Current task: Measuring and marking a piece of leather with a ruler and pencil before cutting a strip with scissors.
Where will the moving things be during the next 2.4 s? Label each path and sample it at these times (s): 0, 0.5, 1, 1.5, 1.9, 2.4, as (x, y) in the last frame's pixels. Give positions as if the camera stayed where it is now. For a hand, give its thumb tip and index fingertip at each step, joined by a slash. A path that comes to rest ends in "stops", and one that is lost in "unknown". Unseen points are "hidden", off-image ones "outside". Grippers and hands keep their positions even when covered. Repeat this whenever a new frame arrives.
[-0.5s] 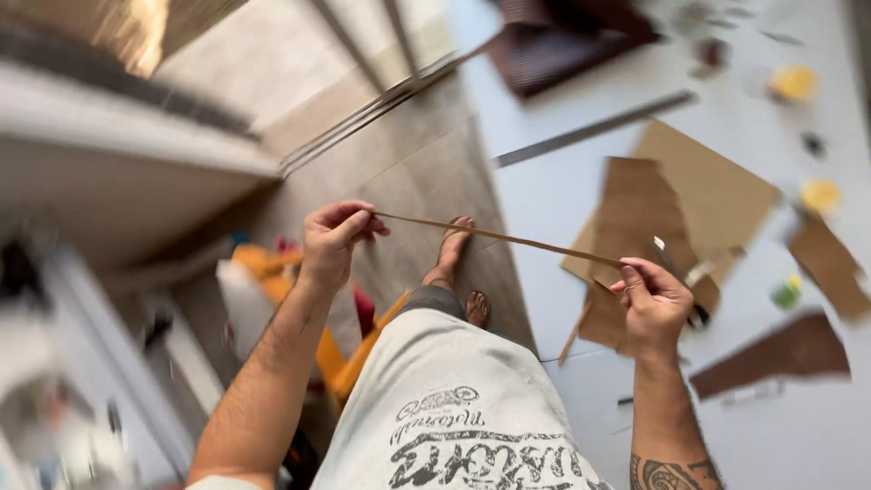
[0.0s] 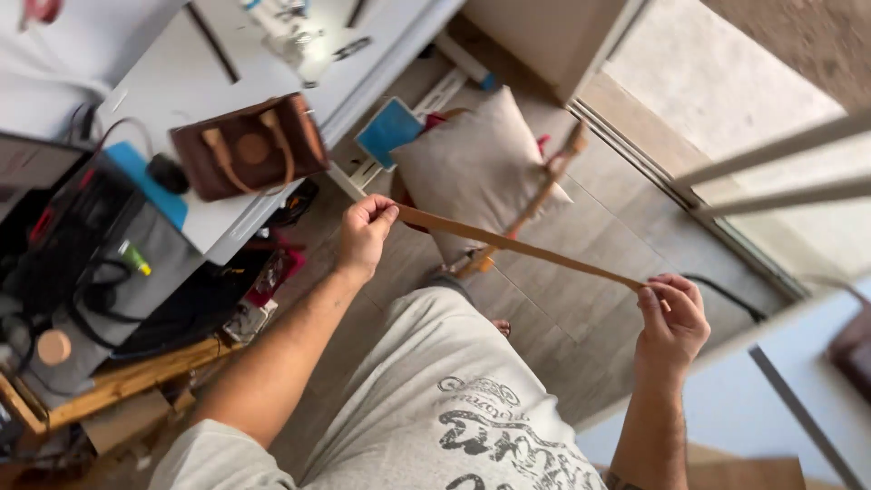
tan leather strip: (517, 246) (229, 221) (207, 220) (225, 215) (221, 212) (216, 208)
wooden chair with cushions: (483, 184) (483, 184) (483, 184) (483, 184) (477, 193) (527, 225)
left hand: (396, 211)/(400, 211) (131, 235)/(129, 241) (140, 268)/(141, 267) (156, 258)/(136, 261) (153, 255)/(141, 255) (141, 245)/(130, 244)
right hand: (645, 286)/(646, 285) (327, 206)/(328, 206) (265, 174)/(272, 174) (463, 167)/(506, 143) (499, 222)/(516, 223) (562, 276)/(582, 290)

